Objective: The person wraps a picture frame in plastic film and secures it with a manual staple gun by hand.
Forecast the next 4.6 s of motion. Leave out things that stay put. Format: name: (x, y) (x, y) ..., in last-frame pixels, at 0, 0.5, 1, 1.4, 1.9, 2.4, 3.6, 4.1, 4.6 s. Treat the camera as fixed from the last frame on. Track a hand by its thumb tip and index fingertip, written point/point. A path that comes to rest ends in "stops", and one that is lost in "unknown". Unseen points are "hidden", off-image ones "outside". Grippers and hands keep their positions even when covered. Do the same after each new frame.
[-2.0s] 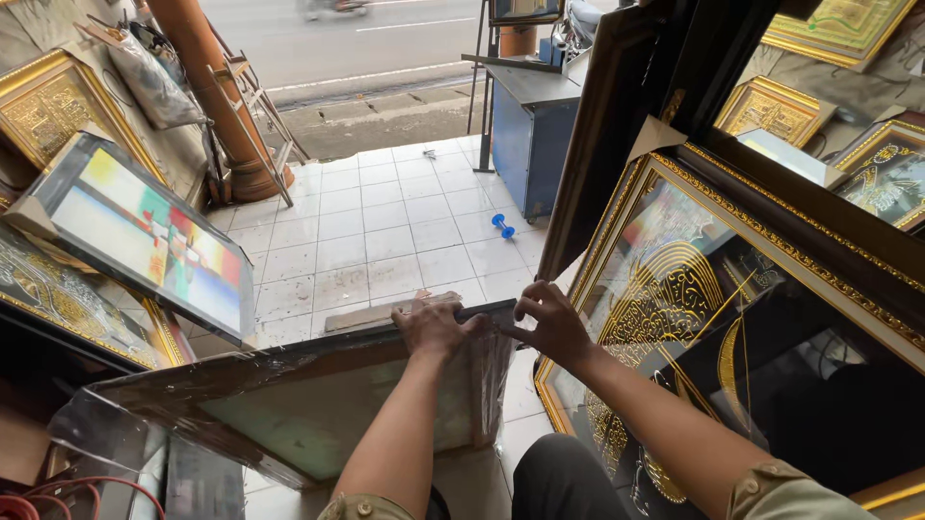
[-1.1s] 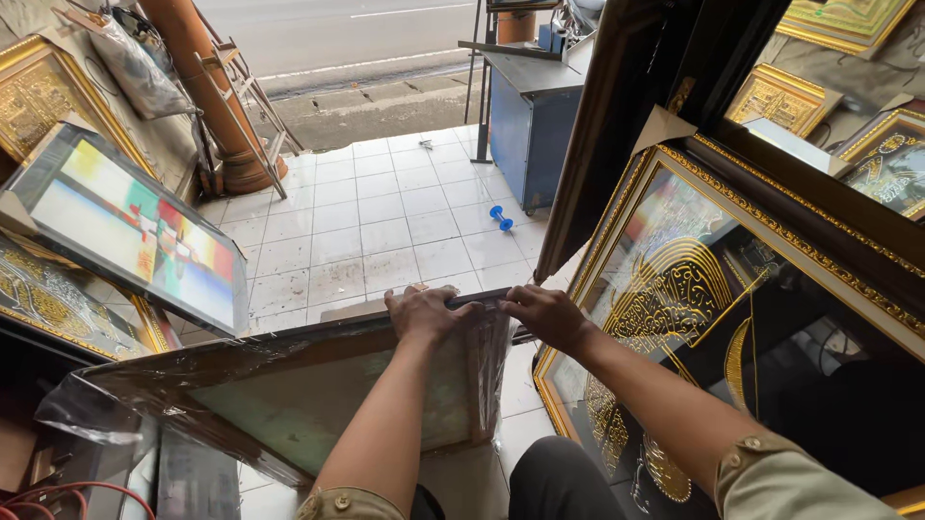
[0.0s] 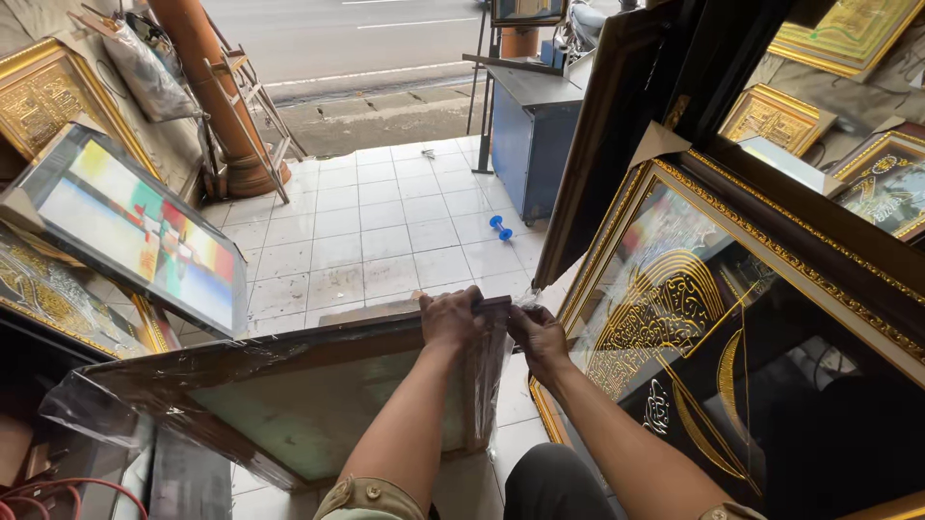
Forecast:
dark wooden picture frame wrapped in plastic film: (330, 396) (311, 393) (315, 398) (326, 395) (328, 398) (334, 396) (333, 416) (350, 480) (340, 471)
metal staple gun: hidden hidden hidden (525, 329) (520, 336) (517, 360) (411, 467) outside outside
left hand: (481, 318)/(479, 305) (478, 316)/(475, 302) (476, 322)/(461, 316) (483, 318)/(474, 305) (490, 319)/(479, 309) (466, 314)/(456, 315) (377, 365)/(383, 341) (338, 446)/(362, 416) (324, 430)/(345, 392)
right hand: (509, 303)/(520, 305) (409, 393)/(388, 420) outside (513, 341)/(530, 337) (512, 355)/(529, 329) (510, 377)/(515, 363) (423, 489)/(427, 469) outside (377, 444)/(343, 388)

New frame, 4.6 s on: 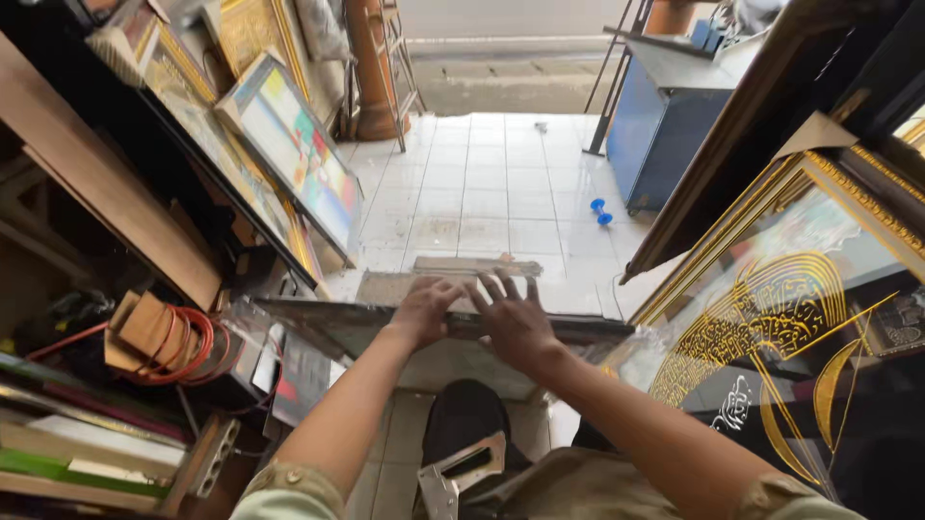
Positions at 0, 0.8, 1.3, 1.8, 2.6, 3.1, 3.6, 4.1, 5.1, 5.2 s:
dark wooden picture frame wrapped in plastic film: (451, 354) (503, 308) (501, 312) (502, 316) (503, 315) (494, 313) (487, 312) (488, 310) (494, 323) (490, 324)
left hand: (442, 321)/(464, 296) (453, 269)/(468, 256) (384, 346)/(403, 297) (369, 329)/(389, 329) (422, 313)/(418, 317) (445, 296)/(420, 295) (418, 288)/(422, 286) (432, 286)/(423, 291) (421, 289)/(419, 274) (420, 292)/(419, 280)
right hand: (485, 341)/(469, 288) (569, 221)/(553, 223) (479, 296)/(440, 258) (473, 272)/(450, 272) (457, 296)/(457, 293) (444, 289)/(453, 280) (446, 279)/(434, 274) (441, 281)/(445, 286) (453, 519)/(478, 464) (473, 518)/(461, 465)

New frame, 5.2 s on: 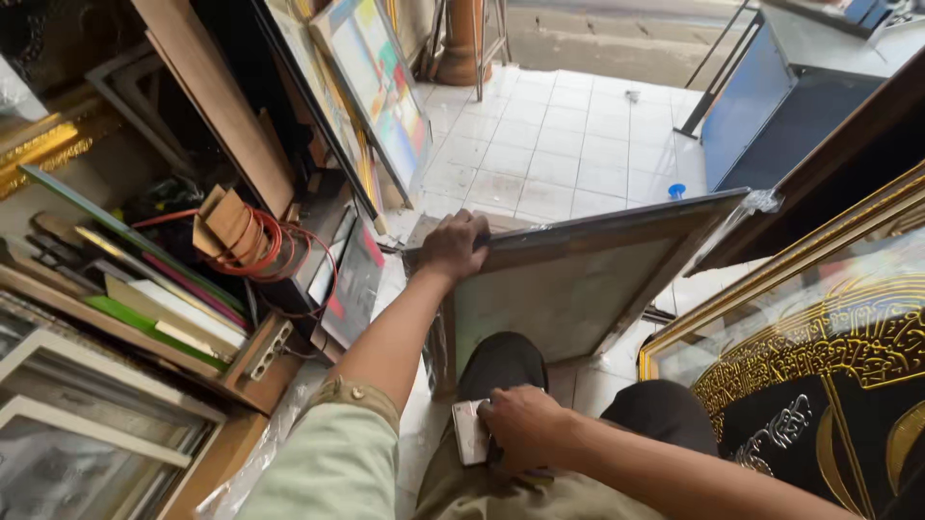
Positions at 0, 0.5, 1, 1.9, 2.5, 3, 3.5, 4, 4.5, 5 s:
dark wooden picture frame wrapped in plastic film: (549, 296) (554, 280) (556, 267) (557, 284) (555, 282) (553, 284) (545, 283) (549, 279) stops
metal staple gun: (474, 432) (521, 262) (522, 242) (568, 243) (564, 248) (564, 269) (566, 242) (560, 236) (555, 239) (575, 248)
left hand: (484, 250)/(485, 237) (488, 236)/(487, 224) (490, 230)/(491, 219) (533, 228)/(518, 222) (532, 234)/(518, 232) (532, 232)/(527, 229) (526, 219)/(520, 215) (528, 223)/(528, 216) (531, 220)/(531, 214) (543, 226)/(530, 203)
right hand: (499, 476)/(495, 425) (508, 286)/(524, 271) (506, 271)/(524, 245) (550, 270)/(569, 251) (542, 276)/(566, 251) (550, 295)/(568, 272) (550, 268)/(568, 248) (542, 260)/(561, 243) (537, 255)/(554, 250) (561, 268)/(572, 255)

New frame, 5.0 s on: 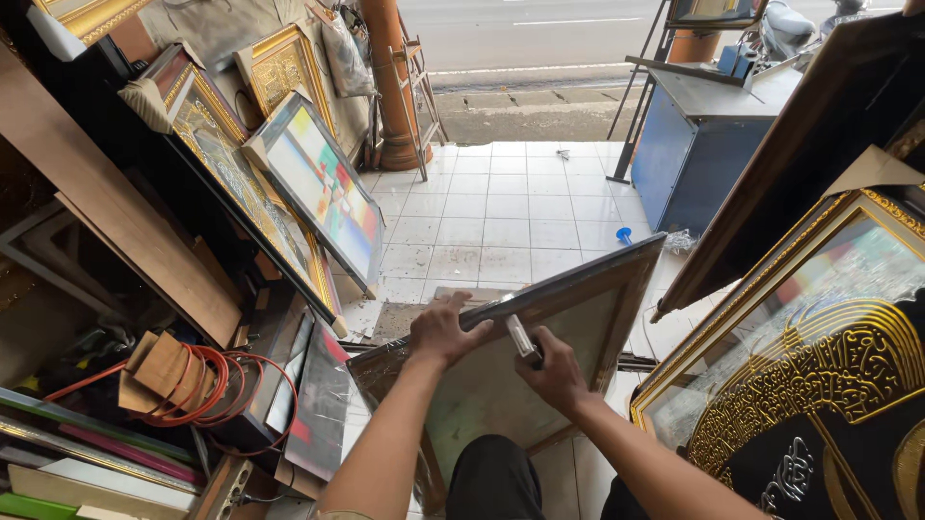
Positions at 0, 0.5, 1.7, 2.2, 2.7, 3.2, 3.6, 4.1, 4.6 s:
metal staple gun: (523, 341) (547, 341) hidden outside stops
left hand: (487, 323)/(471, 300) (502, 311)/(490, 308) (403, 380)/(391, 338) (371, 384)/(378, 362) (348, 384)/(348, 388) (337, 377)/(347, 367) (362, 422)/(328, 401) (348, 378)/(358, 377) (352, 383)/(355, 382)
right hand: (516, 360)/(525, 343) (541, 365)/(547, 346) outside (413, 397)/(388, 339) (404, 385)/(389, 331) (408, 385)/(395, 331) (396, 379)/(386, 335) (379, 368)/(374, 367) (383, 377)/(378, 382)

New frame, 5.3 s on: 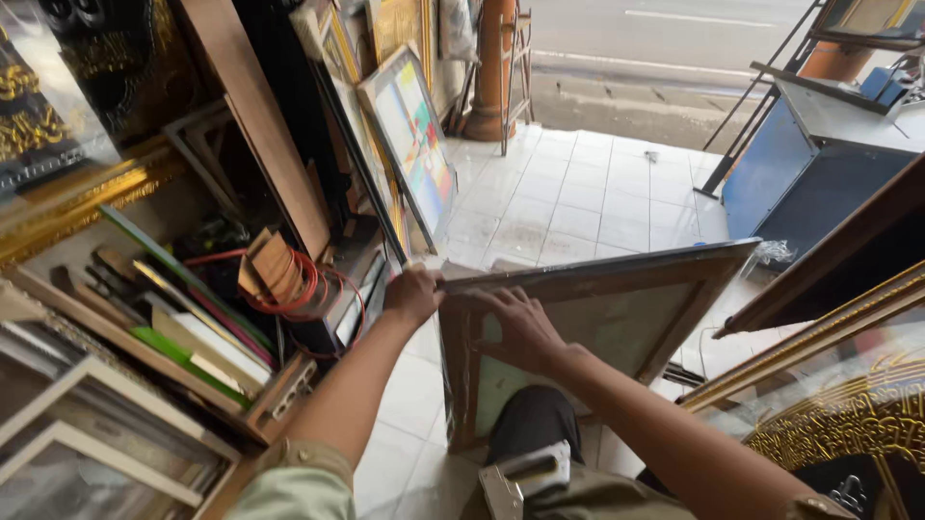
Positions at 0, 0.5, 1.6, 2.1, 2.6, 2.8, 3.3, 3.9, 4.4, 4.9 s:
dark wooden picture frame wrapped in plastic film: (571, 344) (575, 348) (576, 337) (586, 354) (583, 348) (583, 346) (581, 341) (588, 332) (587, 328) (574, 332)
metal staple gun: (525, 478) (503, 490) (469, 315) (520, 468) (553, 449) stops
left hand: (444, 291)/(444, 284) (440, 299)/(438, 280) (443, 298)/(448, 291) (531, 329)/(528, 297) (521, 331)/(527, 301) (533, 333)/(526, 303) (536, 315)/(537, 289) (545, 305)/(539, 289) (546, 289)/(539, 280) (533, 284)/(526, 275)
right hand: (472, 346)/(469, 295) (515, 493)/(519, 486) (468, 337)/(481, 317) (536, 513)/(529, 470) (507, 434)/(537, 439) (617, 303)/(619, 313) (613, 300)/(624, 315) (556, 298)/(552, 301) (558, 287)/(557, 299) (503, 455)/(505, 441)

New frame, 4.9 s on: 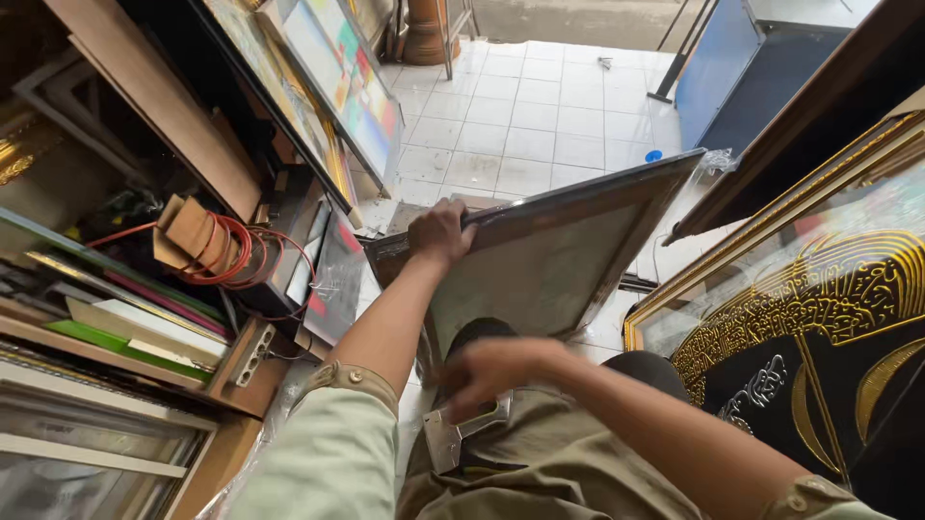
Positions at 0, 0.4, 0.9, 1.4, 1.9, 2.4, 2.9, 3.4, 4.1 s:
dark wooden picture frame wrapped in plastic film: (520, 272) (524, 275) (525, 264) (522, 260) (522, 264) (525, 273) (538, 278) (536, 281) (498, 215)
metal staple gun: (460, 430) (460, 422) (516, 235) (509, 228) (509, 231) (511, 378) hidden hidden hidden
left hand: (472, 226)/(465, 217) (480, 231)/(466, 221) (474, 221)/(469, 213) (476, 220)/(470, 211) (477, 222)/(471, 213) (489, 225)/(472, 217) (500, 245)/(479, 231) (525, 247)/(504, 211) (441, 166)/(427, 80)
right hand: (446, 418)/(452, 399) (495, 441)/(471, 417) (509, 265)/(530, 235) (507, 260)/(522, 225) (515, 255)/(519, 228) (494, 388)/(482, 387) (522, 282)/(516, 283) (621, 215)/(614, 217) (684, 200)/(637, 211)

